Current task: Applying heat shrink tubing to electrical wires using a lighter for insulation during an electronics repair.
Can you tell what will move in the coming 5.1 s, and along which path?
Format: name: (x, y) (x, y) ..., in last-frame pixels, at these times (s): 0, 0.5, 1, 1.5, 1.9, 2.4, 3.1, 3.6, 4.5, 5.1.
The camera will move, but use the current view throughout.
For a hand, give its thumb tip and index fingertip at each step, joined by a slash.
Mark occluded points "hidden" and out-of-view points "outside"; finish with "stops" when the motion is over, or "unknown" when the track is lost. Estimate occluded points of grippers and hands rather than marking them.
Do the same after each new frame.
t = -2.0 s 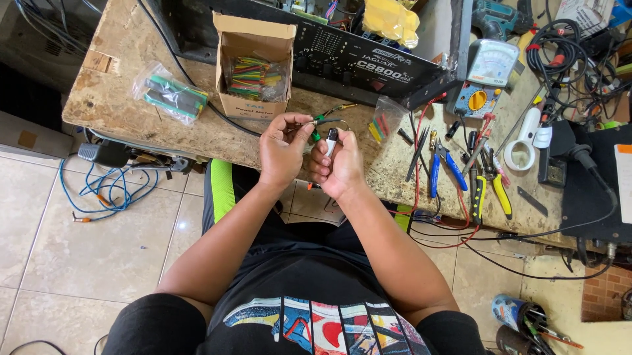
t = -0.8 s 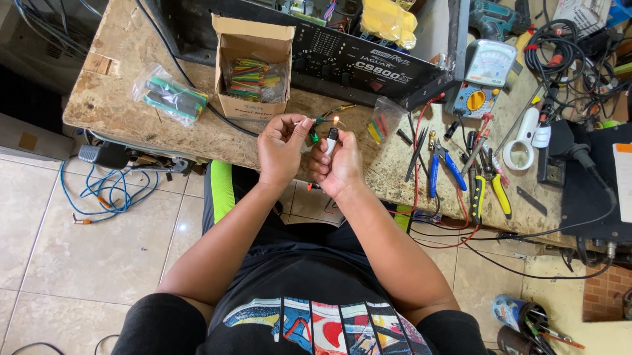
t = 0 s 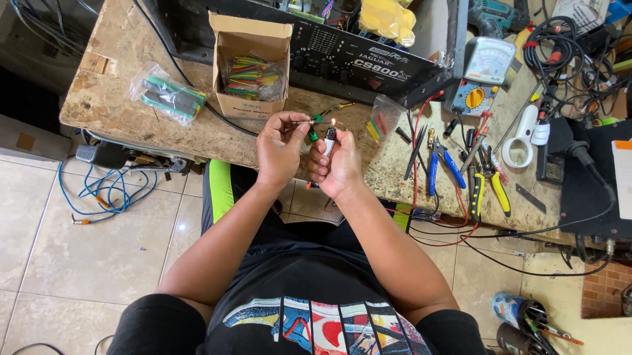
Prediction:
white lighter with black top: (329, 143) (326, 145) (328, 142) (320, 146) (326, 143) (329, 146) (330, 144) (328, 146) (388, 132) (364, 139)
audio jack plug on thin wire: (308, 122) (305, 122) (308, 122) (310, 123) (313, 121) (310, 122) (307, 123) (306, 123) (337, 128) (354, 111)
left hand: (305, 123)/(301, 118) (303, 121)/(300, 117) (307, 122)/(304, 119) (309, 124)/(306, 120) (307, 118)/(304, 118) (303, 117)/(302, 119) (303, 121)/(302, 119) (303, 122)/(300, 116) (332, 120)/(329, 111) (361, 90)/(366, 84)
right hand: (338, 130)/(324, 149) (334, 130)/(321, 149) (337, 130)/(321, 146) (329, 131)/(317, 151) (335, 131)/(320, 149) (340, 128)/(324, 151) (339, 131)/(325, 148) (337, 133)/(323, 151) (396, 118)/(378, 141) (361, 127)/(351, 150)

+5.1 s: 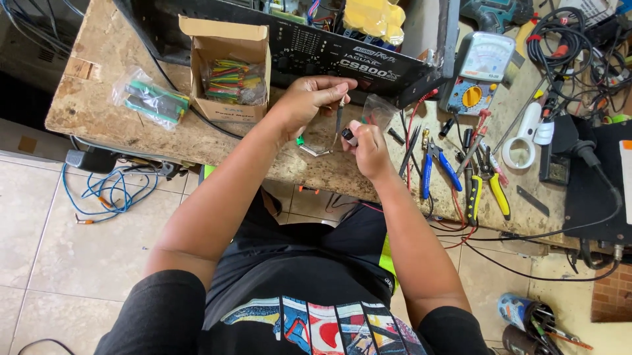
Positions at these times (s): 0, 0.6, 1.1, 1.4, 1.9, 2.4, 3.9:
white lighter with black top: (351, 138) (358, 129) (462, 160) (460, 162) stops
audio jack plug on thin wire: (341, 108) (342, 110) (371, 155) (372, 161) (372, 166) (370, 174) (376, 176)
silver plug barrel with spring: (313, 151) (313, 151) (325, 156) (332, 159) (343, 164) (351, 168) (353, 168)
left hand: (347, 87)/(354, 80) (347, 89)/(353, 83) (385, 148)/(390, 139) (326, 163)/(328, 148) (334, 164)/(331, 159) (344, 169)/(341, 164) (340, 170)/(339, 162)
right hand: (350, 125)/(341, 148) (370, 120)/(348, 138) (454, 159)/(463, 152) (429, 157)/(437, 145) (381, 169)/(383, 167) (379, 179)/(384, 171) (386, 180)/(387, 178)

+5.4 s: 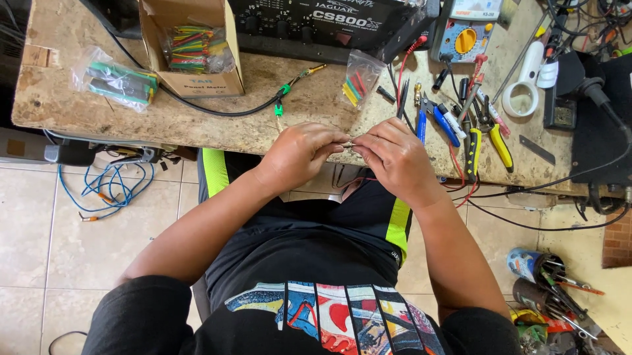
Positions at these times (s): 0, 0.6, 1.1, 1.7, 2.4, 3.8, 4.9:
audio jack plug on thin wire: (353, 145) (342, 116) (295, 109) (301, 114) (287, 120) (296, 124) (302, 125)
silver plug barrel with spring: (344, 145) (325, 125) (286, 108) (285, 115) (278, 121) (288, 125) (291, 125)
left hand: (342, 148)/(346, 143) (336, 130)/(336, 111) (275, 101)/(278, 93) (268, 117)/(272, 114) (264, 121)/(264, 122) (264, 127)/(273, 129) (264, 123)/(274, 128)
right hand: (355, 143)/(355, 141) (342, 124)/(349, 93) (296, 119)/(300, 105) (294, 115)/(296, 108) (284, 123)/(284, 114) (294, 127)/(293, 120) (288, 133)/(292, 124)

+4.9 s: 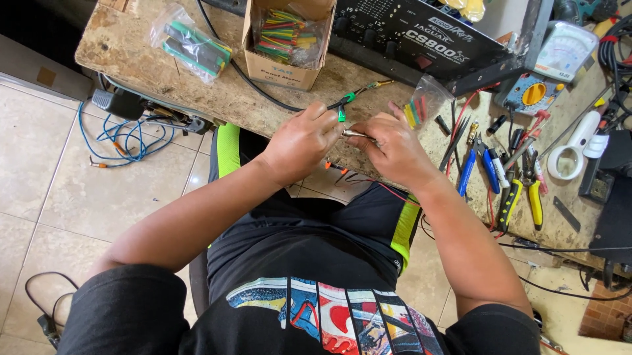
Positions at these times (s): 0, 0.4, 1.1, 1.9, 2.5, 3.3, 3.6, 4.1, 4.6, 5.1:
audio jack plug on thin wire: (363, 136) (356, 131) (371, 130) (375, 131) (377, 125) (380, 131) (381, 127) (381, 129) (379, 132) (371, 137)
left hand: (327, 125)/(334, 132) (330, 125)/(338, 130) (333, 124)/(338, 124) (341, 148)/(342, 144) (343, 144)/(345, 142) (339, 145)/(346, 145) (346, 144)/(350, 144) (343, 146)/(348, 145) (342, 147)/(345, 147) (334, 153)/(335, 151)
right hand: (346, 140)/(351, 132) (355, 128)/(349, 129) (350, 134)/(353, 127) (362, 137)/(358, 118) (363, 128)/(360, 122) (363, 134)/(359, 126) (370, 135)/(367, 118) (366, 135)/(365, 124) (367, 136)/(364, 127) (357, 139)/(350, 133)

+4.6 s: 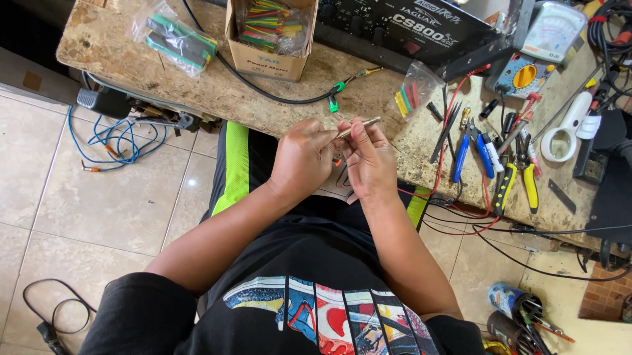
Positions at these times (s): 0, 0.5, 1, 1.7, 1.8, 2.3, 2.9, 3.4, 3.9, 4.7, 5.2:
audio jack plug on thin wire: (369, 122) (362, 127) (388, 152) (424, 154) (423, 154) (422, 152) (431, 149) (430, 141) stops
silver plug barrel with spring: (350, 130) (341, 134) (385, 144) (406, 147) (406, 148) (405, 147) (414, 143) (417, 132) (414, 131) (414, 137) (415, 136)
green and black plug boot: (333, 105) (333, 105) (333, 105) (332, 109) (332, 107) (331, 105) (340, 109) (390, 115) (387, 109) (375, 125) (375, 125)
left hand: (333, 139)/(336, 139) (325, 145)/(325, 143) (323, 127)/(328, 120) (326, 108)/(334, 103) (327, 108)/(335, 97) (324, 107)/(326, 95) (334, 107)/(337, 102) (388, 121)/(392, 103) (381, 112)/(387, 86) (367, 129)/(350, 98) (321, 115)/(324, 108)
right hand: (358, 126)/(355, 118) (348, 130)/(341, 124) (379, 156)/(380, 137) (402, 151)/(412, 141) (401, 151)/(411, 140) (401, 152)/(412, 142) (424, 148)/(429, 141) (435, 144)/(438, 137) (432, 143)/(434, 137) (434, 144)/(437, 138) (437, 144)/(440, 139)

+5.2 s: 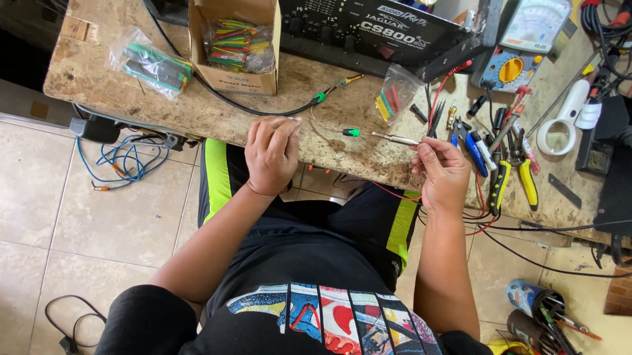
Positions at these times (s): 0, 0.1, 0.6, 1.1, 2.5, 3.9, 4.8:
audio jack plug on thin wire: (415, 144) (415, 143) (412, 155) (381, 176) (402, 127) (369, 148) (393, 137)
silver plug barrel with spring: (399, 139) (399, 139) (396, 150) (368, 165) (386, 120) (360, 135) (377, 138)
green and black plug boot: (352, 132) (352, 132) (350, 132) (339, 127) (353, 103) (338, 101) (345, 139)
left hand: (297, 127)/(299, 119) (297, 127)/(299, 120) (341, 131)/(352, 126) (330, 119)/(344, 122) (346, 100)/(357, 97) (328, 94)/(340, 92) (319, 106)/(314, 91)
right hand: (422, 146)/(425, 140) (422, 146)/(426, 139) (418, 157)/(421, 150) (383, 182)/(388, 174) (403, 133)/(408, 126) (367, 156)/(371, 148) (399, 138)/(398, 131)

